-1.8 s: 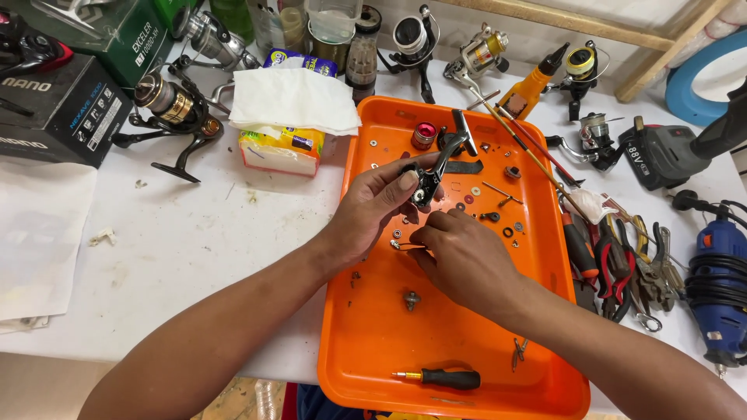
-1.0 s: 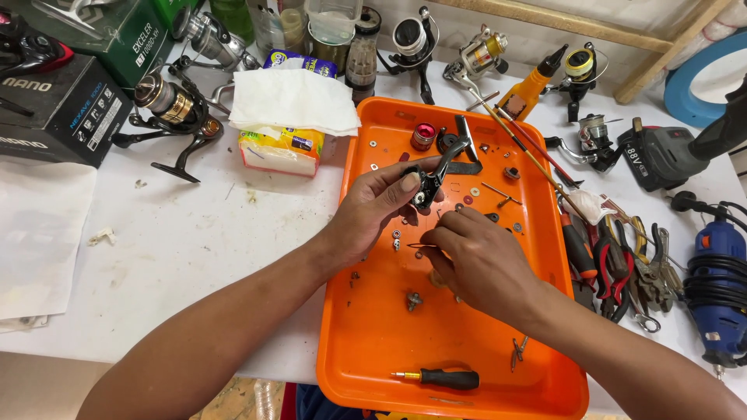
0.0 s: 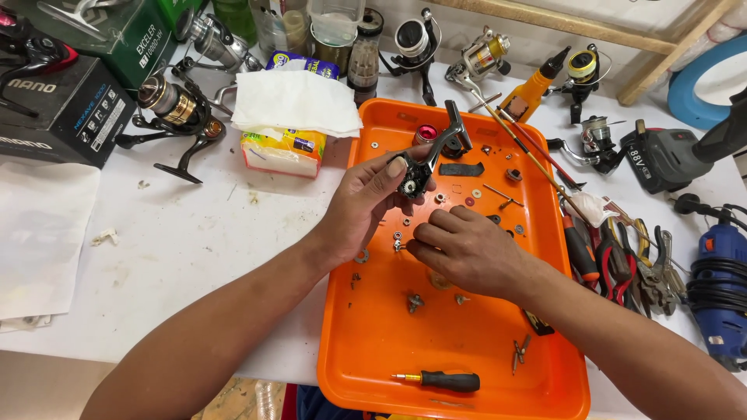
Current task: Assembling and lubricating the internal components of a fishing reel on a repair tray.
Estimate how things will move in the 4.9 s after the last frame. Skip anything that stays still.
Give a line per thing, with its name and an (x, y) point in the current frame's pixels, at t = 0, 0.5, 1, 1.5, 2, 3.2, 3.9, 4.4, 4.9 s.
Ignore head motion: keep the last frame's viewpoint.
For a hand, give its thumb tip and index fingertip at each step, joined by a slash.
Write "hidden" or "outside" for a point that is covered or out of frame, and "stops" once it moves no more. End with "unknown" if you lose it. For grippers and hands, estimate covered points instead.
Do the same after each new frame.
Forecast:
black fishing reel body: (419, 175) (419, 173) (450, 188) (452, 192) (452, 189) (449, 189) (449, 190) (451, 198) (451, 197)
metal tweezers: (407, 246) (420, 242) (476, 203) (475, 201) (472, 200) (484, 204) (479, 204) (476, 208) (480, 210)
small silver gear: (398, 246) (405, 245) (454, 200) (458, 201) (455, 196) (454, 195) (454, 196) (456, 207) (456, 207)
left hand: (401, 163)/(426, 147) (402, 163)/(427, 144) (433, 200)/(452, 159) (440, 212)/(455, 162) (442, 209)/(451, 158) (444, 205)/(447, 159) (444, 205)/(450, 161) (441, 211)/(457, 173) (441, 210)/(458, 171)
right hand: (414, 249)/(420, 245) (426, 241)/(426, 235) (493, 207)/(487, 200) (487, 205)/(480, 199) (482, 201)/(478, 195) (486, 202)/(492, 190) (489, 202)/(487, 195) (480, 212)/(484, 202) (487, 214)/(489, 200)

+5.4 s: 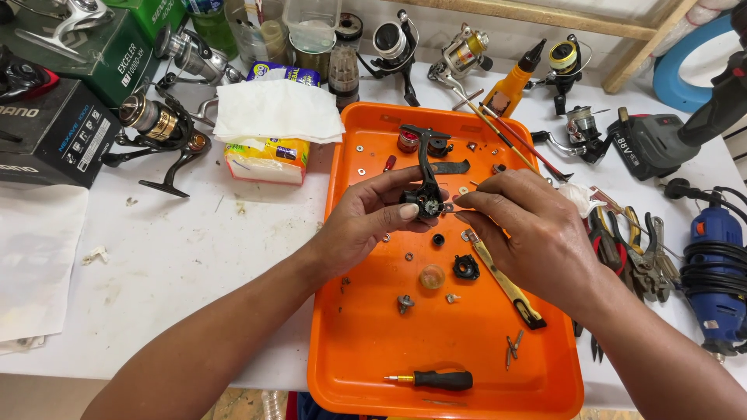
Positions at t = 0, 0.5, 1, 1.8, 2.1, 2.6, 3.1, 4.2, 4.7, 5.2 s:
black fishing reel body: (427, 197) (428, 200) (429, 202) (430, 203) (431, 202) (429, 201) (423, 204) (433, 251) (430, 228) (439, 225)
metal tweezers: (454, 209) (456, 212) (458, 214) (460, 215) (461, 214) (463, 217) (451, 315) (460, 340) (460, 340) (450, 346)
small silver gear: (431, 208) (433, 210) (435, 213) (435, 212) (436, 212) (433, 210) (423, 215) hidden (419, 234) (431, 237)
left hand: (415, 210)/(433, 172) (414, 214)/(433, 174) (416, 216)/(438, 176) (416, 218)/(439, 178) (417, 218)/(436, 179) (413, 215)/(432, 177) (411, 210)/(432, 180) (436, 239)/(469, 226) (415, 207)/(447, 198) (416, 216)/(439, 204)
right hand: (461, 211)/(462, 199) (460, 214)/(462, 204) (462, 219)/(464, 208) (467, 221)/(470, 210) (468, 219)/(468, 207) (473, 223)/(474, 209) (454, 318)/(451, 307) (488, 231)/(471, 239) (500, 223)/(484, 228) (457, 349)/(466, 340)

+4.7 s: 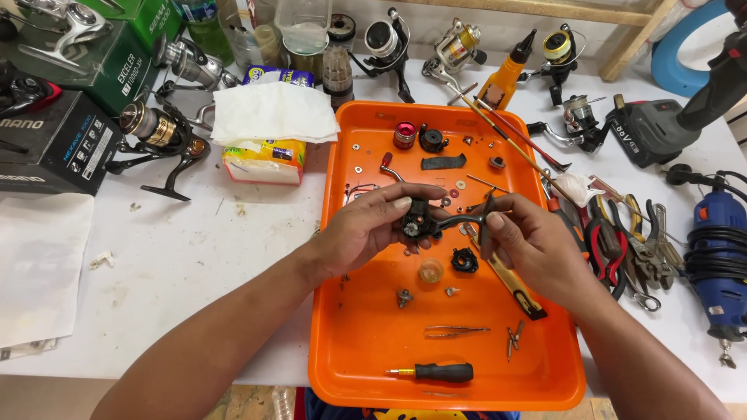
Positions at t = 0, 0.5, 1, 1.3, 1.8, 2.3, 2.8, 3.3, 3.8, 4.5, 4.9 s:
black fishing reel body: (424, 223) (431, 219) (438, 240) (439, 245) (440, 248) (440, 249) (440, 249) (426, 220) (417, 209) (409, 206) (407, 209)
metal tweezers: (456, 331) (447, 338) (461, 261) (456, 262) (452, 264) (453, 261) (454, 262) (442, 312) (439, 330) stops
small silver gear: (412, 229) (424, 231) (430, 253) (430, 258) (433, 262) (432, 261) (430, 263) (416, 230) (408, 217) (398, 211) (394, 212)
left hand: (407, 202)/(439, 192) (408, 210)/(430, 199) (425, 233)/(445, 225) (427, 240)/(447, 231) (432, 248)/(449, 240) (431, 245)/(448, 237) (430, 245)/(448, 238) (412, 209)/(430, 202) (404, 197)/(417, 192) (396, 188)/(416, 184) (399, 189)/(424, 184)
right hand: (493, 215)/(478, 221) (456, 342)/(465, 333) (464, 267)/(471, 254) (460, 270)/(464, 256) (450, 272)/(455, 259) (459, 271)/(464, 258) (458, 269)/(463, 258) (445, 319)/(443, 304) (444, 313)/(463, 301) (520, 192)/(515, 180) (501, 195)/(499, 180)

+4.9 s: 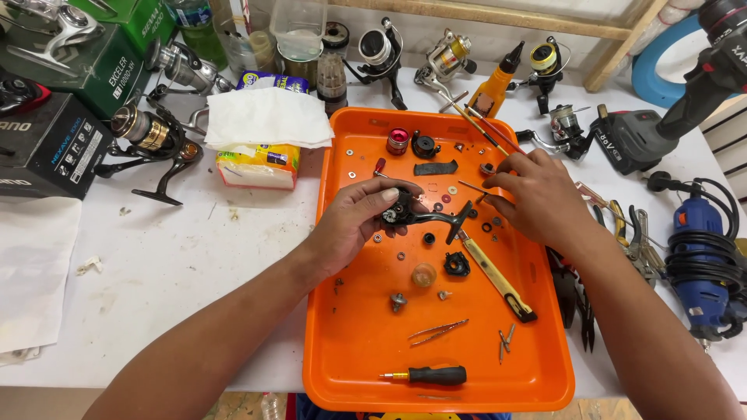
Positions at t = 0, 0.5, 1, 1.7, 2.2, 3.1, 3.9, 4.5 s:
black fishing reel body: (403, 213) (408, 223) (419, 241) stops
brass pinion gear: (481, 198) (485, 173) (475, 191) (436, 222) (429, 223) (445, 211) (427, 224) (427, 226)
left hand: (395, 193)/(419, 189) (402, 201)/(414, 196) (408, 221)/(421, 220) (416, 223)/(431, 220) (418, 224)/(430, 224) (414, 221)/(426, 218) (417, 224)/(427, 221) (420, 226)/(429, 223)
right hand: (492, 200)/(490, 186) (501, 172)/(500, 165) (490, 187)/(481, 184) (445, 219)/(445, 211) (439, 218)/(436, 215) (457, 208)/(455, 201) (435, 222)/(432, 215) (432, 226)/(432, 223)

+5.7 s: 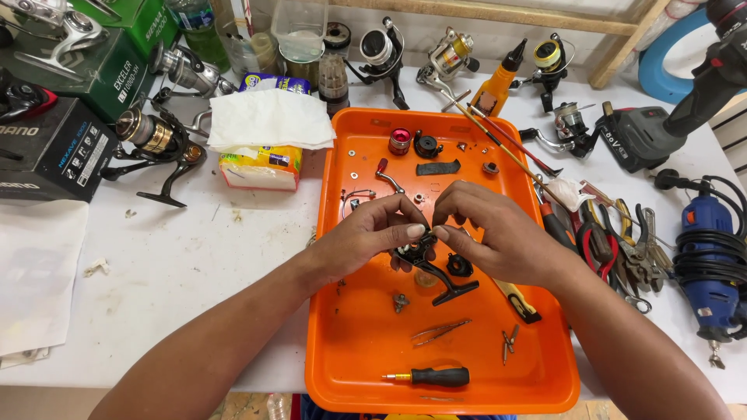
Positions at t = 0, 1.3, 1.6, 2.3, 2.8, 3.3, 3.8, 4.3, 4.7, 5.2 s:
black fishing reel body: (419, 251) (427, 252) (429, 254) (432, 234) (433, 232) (425, 219) (405, 195) (403, 195) (405, 199) (406, 201)
left hand: (422, 229)/(428, 226) (423, 235)/(429, 228) (425, 240)/(431, 231) (426, 251)/(437, 223) (429, 252)/(435, 226) (426, 242)/(424, 210) (408, 213)/(403, 190) (410, 213)/(403, 188) (415, 214)/(405, 189) (413, 216)/(406, 194)
right hand: (435, 227)/(439, 229) (435, 226)/(443, 228) (435, 228)/(443, 234) (486, 256)/(470, 213) (480, 227)/(467, 207) (474, 231)/(465, 189) (530, 162)/(535, 182) (521, 171)/(527, 170) (520, 167)/(522, 158) (504, 190)/(507, 179)

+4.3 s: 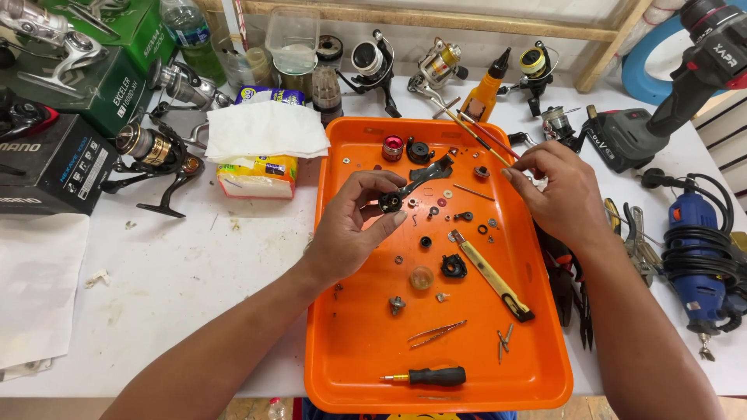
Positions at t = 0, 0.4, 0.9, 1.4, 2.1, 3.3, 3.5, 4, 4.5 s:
black fishing reel body: (394, 199) (396, 203) (397, 205) (397, 206) (403, 211) (410, 220) (411, 222) (414, 225) (416, 232)
thin steel main shaft: (473, 192) (473, 192) (473, 192) (473, 192) (499, 178) (451, 231) (452, 231) (458, 228) (449, 238)
left hand: (402, 216)/(394, 193) (406, 217)/(396, 194) (405, 219)/(397, 198) (404, 220)/(398, 198) (407, 224)/(405, 201) (416, 233)/(420, 212) (417, 235)/(423, 215) (419, 237)/(426, 215) (422, 243)/(430, 220)
right hand: (509, 173)/(515, 172) (508, 169)/(509, 160) (494, 192)/(496, 181) (496, 189)/(498, 193) (512, 198)/(513, 200) (482, 235)/(489, 232) (482, 238)/(490, 232) (489, 229)/(498, 230) (478, 234)/(491, 224)

